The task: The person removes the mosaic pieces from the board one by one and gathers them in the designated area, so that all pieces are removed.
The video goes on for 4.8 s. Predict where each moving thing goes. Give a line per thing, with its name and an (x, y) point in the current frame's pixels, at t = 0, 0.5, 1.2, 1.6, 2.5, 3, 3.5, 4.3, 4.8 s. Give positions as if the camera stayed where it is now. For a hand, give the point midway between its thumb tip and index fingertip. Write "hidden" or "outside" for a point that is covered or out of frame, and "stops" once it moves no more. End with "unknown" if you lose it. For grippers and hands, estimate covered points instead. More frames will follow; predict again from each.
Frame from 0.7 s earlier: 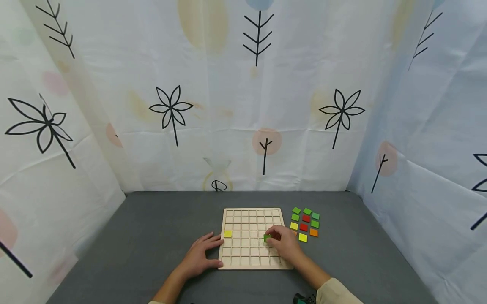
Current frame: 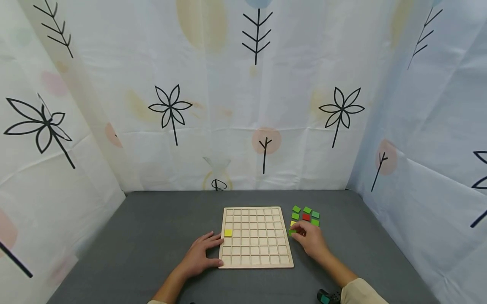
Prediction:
green square mosaic tile: (291, 232) (306, 237) (313, 239) stops
right hand: (291, 235) (305, 240) (313, 240) (314, 240) (296, 230) (277, 227) (262, 229) (247, 231) (235, 233)

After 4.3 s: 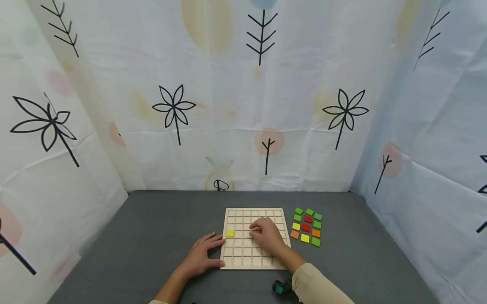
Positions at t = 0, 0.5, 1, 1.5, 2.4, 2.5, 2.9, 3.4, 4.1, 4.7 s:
yellow square mosaic tile: (230, 233) (230, 233) (230, 233) (230, 233) (229, 233) (231, 232) (241, 227) (254, 222) (282, 218) (308, 219)
right hand: (249, 232) (237, 234) (230, 235) (230, 236) (229, 234) (230, 233) (240, 227) (253, 222) (282, 218) (309, 219)

